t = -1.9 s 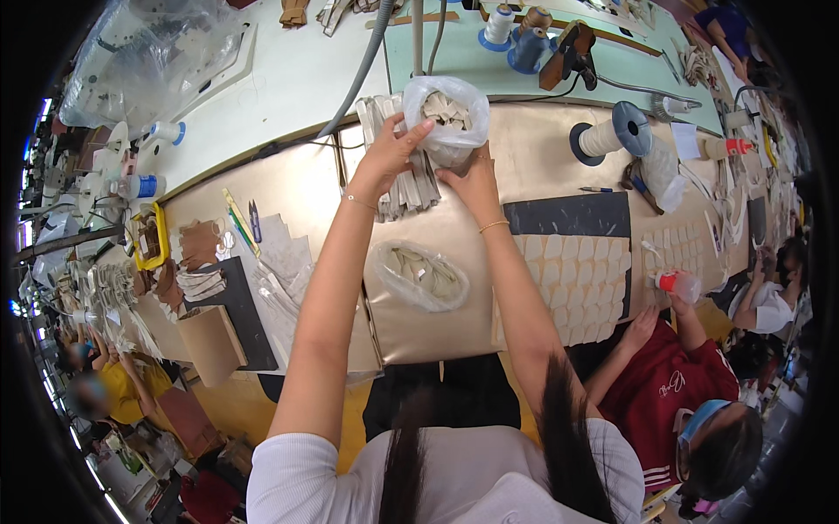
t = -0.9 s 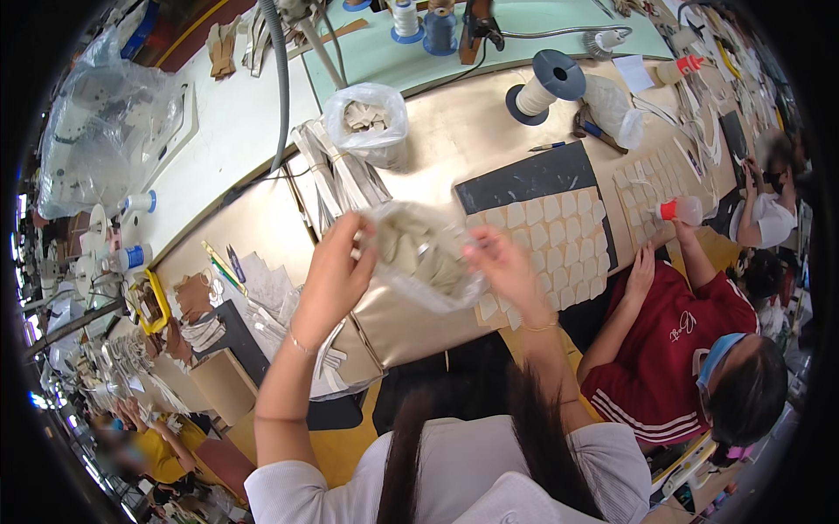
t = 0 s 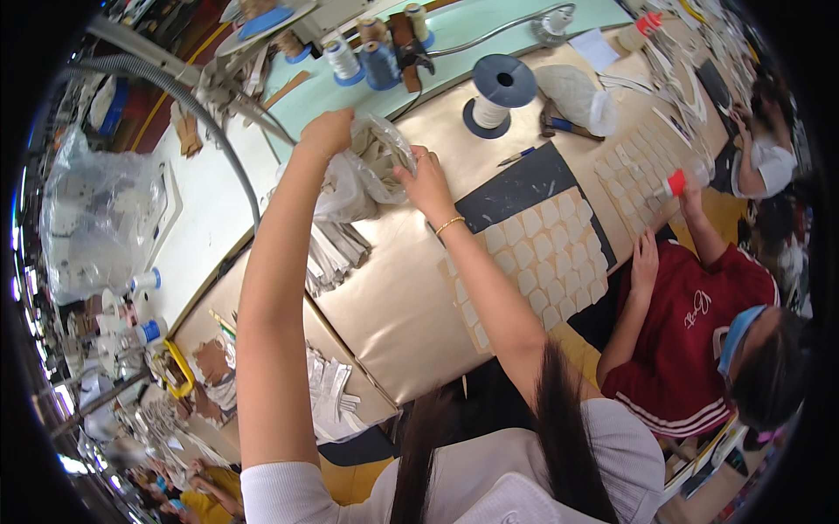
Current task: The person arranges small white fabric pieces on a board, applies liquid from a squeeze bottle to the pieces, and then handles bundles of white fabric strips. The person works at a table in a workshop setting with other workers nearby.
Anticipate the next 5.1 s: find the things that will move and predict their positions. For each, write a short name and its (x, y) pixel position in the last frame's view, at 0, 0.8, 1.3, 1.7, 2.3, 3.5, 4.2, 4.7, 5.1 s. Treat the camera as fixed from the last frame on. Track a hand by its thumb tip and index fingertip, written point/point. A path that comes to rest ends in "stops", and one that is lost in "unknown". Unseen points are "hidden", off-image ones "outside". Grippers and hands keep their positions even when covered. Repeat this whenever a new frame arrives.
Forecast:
cardboard sheet with rows of fabric pieces: (530, 266) (530, 266) (521, 265) (515, 253) (506, 251) (509, 253) (508, 253) (533, 234) (508, 211)
hammer: (566, 126) (566, 126) (566, 126) (566, 126) (550, 117) (481, 150) stops
large dark spool of white tape: (496, 97) (496, 97) (496, 97) (496, 97) (496, 97) (502, 97) (339, 83) (307, 107) (302, 105)
left hand: (339, 133)/(350, 116) (420, 265)/(423, 269) (425, 266)/(436, 258) (426, 263)/(445, 262) (432, 271)/(440, 280) (442, 272)/(449, 277) (437, 268)/(446, 272) (441, 277)/(448, 276) (430, 238)/(433, 233)
right hand: (398, 166)/(413, 146) (463, 414)/(462, 407) (519, 384)/(520, 376) (555, 159)/(558, 165) (541, 127)/(554, 129) (480, 104)/(506, 86) (321, 114)/(339, 80) (320, 138)/(335, 109) (532, 283)/(533, 276)

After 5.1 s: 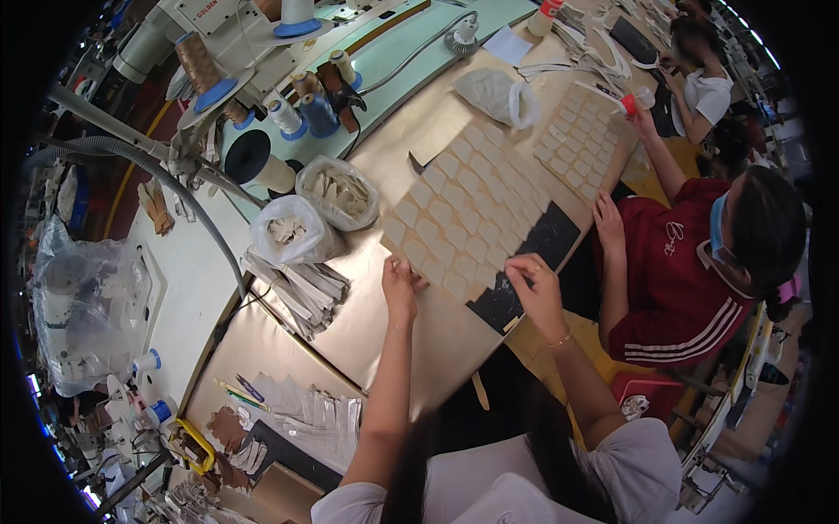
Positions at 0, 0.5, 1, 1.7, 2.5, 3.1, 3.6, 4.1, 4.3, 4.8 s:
cardboard sheet with rows of fabric pieces: (465, 212) (478, 202) (478, 202) hidden hidden hidden hidden hidden hidden hidden
left hand: (404, 260)/(405, 255) (366, 248)/(367, 244) (490, 371)/(491, 358) (668, 333)/(659, 332) (724, 233)/(719, 226) (719, 132)/(714, 131) (701, 72)/(695, 71) (667, 26)/(660, 27) stops
right hand: (506, 270)/(504, 263) (508, 369)/(505, 360) (589, 409)/(589, 392) (699, 357)/(702, 341) (733, 241)/(731, 235) (731, 120)/(726, 111) (701, 45)/(699, 43) (652, 14)/(650, 11) (650, 18)/(646, 15) (661, 13)/(658, 12)

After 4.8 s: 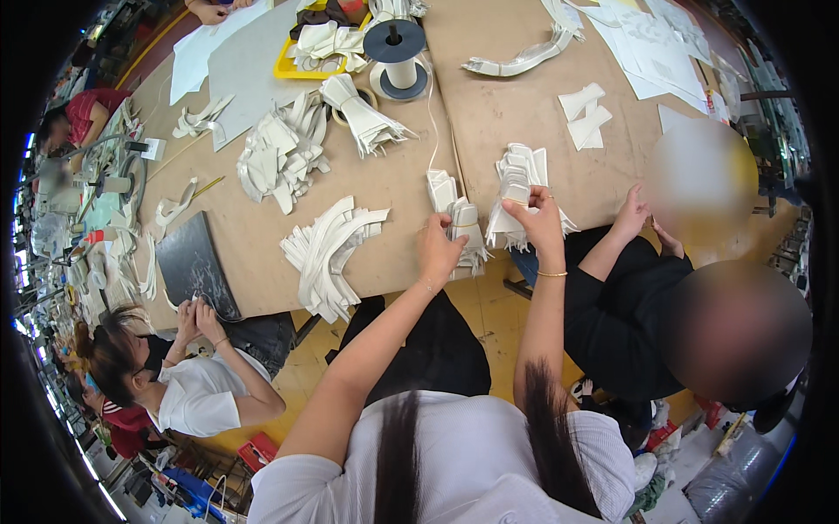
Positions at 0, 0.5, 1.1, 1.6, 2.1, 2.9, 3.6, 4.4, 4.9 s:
banded bundle of white strips: (514, 203) (499, 257) (416, 308) (396, 332) (404, 329) (379, 331) (375, 326) (386, 272) (416, 250)
banded bundle of white strips: (465, 236) (472, 243) (406, 313) (381, 338) (387, 334) (365, 339) (361, 336) (381, 278) (417, 257)
slim bundle of white strips: (442, 194) (442, 194) (442, 194) (454, 223) (497, 195) (479, 204) (450, 197) stops
large bundle of white strips: (361, 114) (361, 114) (361, 114) (361, 114) (361, 114) (361, 114) (365, 108) (339, 83) outside
left hand: (465, 237)/(446, 221) (475, 257)/(465, 229) (394, 289)/(418, 286) (360, 319)/(389, 304) (374, 313)/(402, 303) (346, 321)/(372, 309) (342, 316)/(370, 304) (383, 260)/(383, 241) (426, 239)/(409, 216)
right hand: (503, 204)/(519, 192) (502, 258)/(506, 245) (462, 233)/(470, 222) (451, 227)/(478, 211) (493, 194)/(516, 177) (487, 187)/(512, 159) (350, 115)/(371, 100) (344, 112)/(343, 81) (488, 34)/(447, 0)

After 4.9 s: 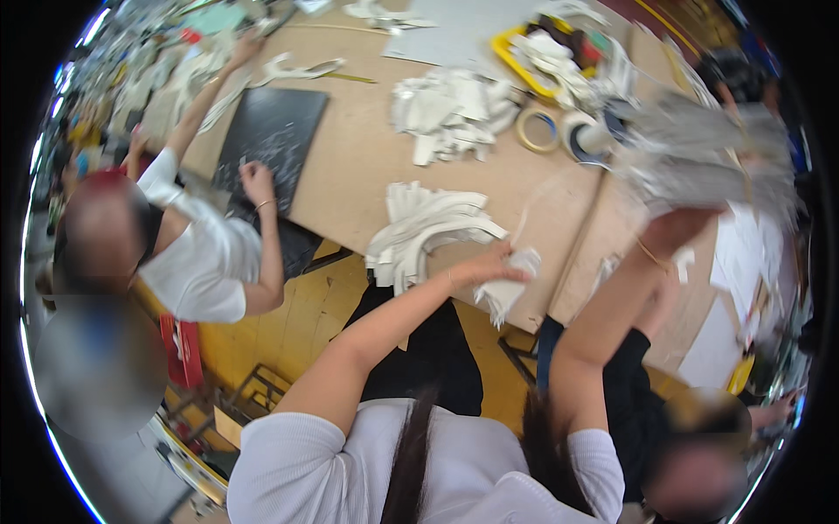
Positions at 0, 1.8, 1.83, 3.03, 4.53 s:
banded bundle of white strips: (509, 282) (133, 250) (133, 240) (175, 106) (181, 159)
banded bundle of white strips: (501, 286) (129, 253) (129, 243) (170, 107) (178, 160)
large bundle of white strips: (701, 157) (144, 164) (147, 151) (255, 77) (255, 81)
left hand: (524, 279)/(510, 247) (119, 244)/(138, 234) (119, 233)/(138, 223) (168, 90)/(187, 90) (180, 150)/(202, 146)
right hand: (705, 203)/(692, 149) (131, 179)/(149, 157) (134, 167)/(152, 146) (246, 68)/(259, 71) (251, 75)/(262, 71)

